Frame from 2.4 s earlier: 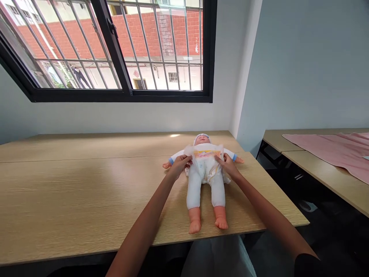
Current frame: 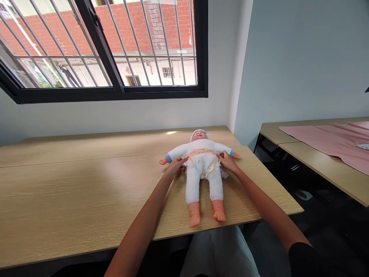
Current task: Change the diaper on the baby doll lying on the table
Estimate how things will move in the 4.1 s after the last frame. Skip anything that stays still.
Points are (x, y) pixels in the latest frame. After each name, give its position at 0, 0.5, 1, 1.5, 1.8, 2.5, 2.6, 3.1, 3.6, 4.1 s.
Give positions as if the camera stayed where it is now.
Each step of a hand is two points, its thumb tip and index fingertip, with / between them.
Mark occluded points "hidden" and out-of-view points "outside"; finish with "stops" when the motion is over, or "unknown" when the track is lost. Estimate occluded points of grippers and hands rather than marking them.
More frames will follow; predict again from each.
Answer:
left hand: (191, 156)/(185, 162) (211, 151)/(210, 154) (223, 165)/(222, 163) (225, 165)/(222, 162) (229, 170)/(223, 166) (230, 169)/(223, 157) (229, 169)/(221, 155) (216, 159)/(215, 157) (215, 160)/(214, 158) (212, 156)/(211, 157)
right hand: (216, 154)/(219, 156) (221, 170)/(225, 172) (224, 158)/(228, 160) (223, 148)/(224, 147) (213, 148)/(214, 146) (214, 139)/(213, 142) (217, 143)/(218, 145) (219, 160)/(219, 156) (213, 164)/(215, 158) (212, 161)/(215, 158)

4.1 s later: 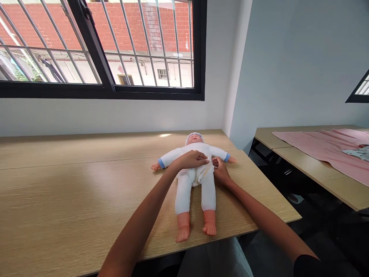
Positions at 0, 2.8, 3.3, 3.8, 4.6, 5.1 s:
right hand: (209, 167)/(212, 163) (213, 162)/(215, 162) (221, 155)/(219, 156) (222, 158)/(221, 158) (220, 161)/(219, 161) (219, 161)/(218, 162)

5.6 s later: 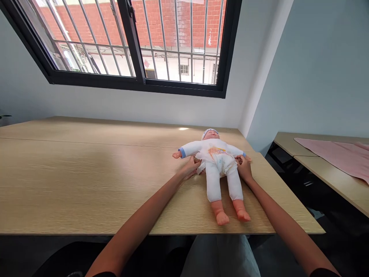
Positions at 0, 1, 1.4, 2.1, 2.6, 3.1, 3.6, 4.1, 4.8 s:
baby doll in white outfit: (218, 161) (221, 160) (221, 159) (224, 157) (227, 156) (225, 156) (226, 156) (221, 161) (218, 161)
white printed diaper: (219, 161) (221, 160) (222, 158) (225, 153) (226, 152) (225, 153) (225, 153) (221, 158) (219, 159)
left hand: (207, 161)/(207, 156) (206, 157)/(203, 159) (200, 156)/(202, 156) (213, 165)/(213, 162) (207, 167)/(207, 166) (213, 166)/(208, 164) (200, 162)/(200, 162) (191, 154)/(189, 159) (190, 153)/(190, 153)
right hand: (235, 160)/(235, 160) (236, 153)/(239, 159) (215, 175)/(231, 181) unknown

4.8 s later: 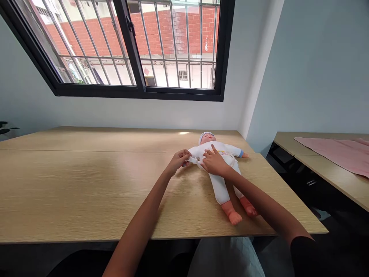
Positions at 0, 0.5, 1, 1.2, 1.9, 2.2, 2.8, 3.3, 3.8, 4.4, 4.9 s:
left hand: (190, 157)/(190, 157) (196, 163)/(195, 164) (192, 157)/(196, 157) (194, 156)/(199, 156) (196, 158)/(198, 158) (196, 158)/(198, 159) (196, 160)/(199, 160) (195, 159)/(200, 159) (206, 160)/(206, 159) (207, 163)/(210, 156) (208, 165)/(213, 156)
right hand: (202, 164)/(203, 163) (205, 156)/(205, 156) (204, 158)/(203, 156) (204, 158)/(201, 158) (200, 166)/(198, 160) (198, 168)/(197, 160) (197, 168)/(200, 164) (198, 164)/(201, 163) (209, 154)/(208, 155) (215, 149)/(217, 153) unknown

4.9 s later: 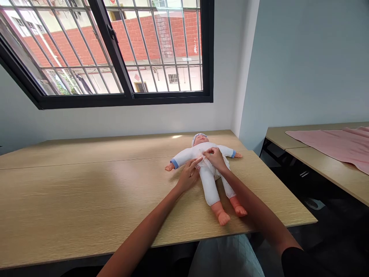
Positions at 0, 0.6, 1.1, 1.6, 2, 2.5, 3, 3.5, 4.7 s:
left hand: (198, 168)/(203, 158) (200, 168)/(203, 158) (200, 168)/(203, 158) (200, 165)/(201, 155) (207, 158)/(210, 154) (203, 159)/(208, 155) (197, 154)/(200, 151) (201, 160)/(199, 164) (208, 163)/(211, 154)

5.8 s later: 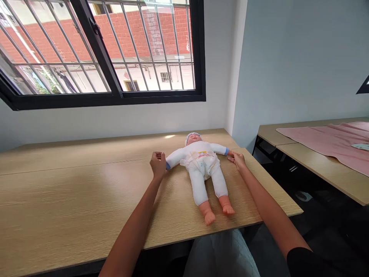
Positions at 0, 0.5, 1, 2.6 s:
left hand: (163, 154)/(163, 156) (167, 156)/(164, 165) (169, 158)/(167, 159) (171, 159)/(167, 157)

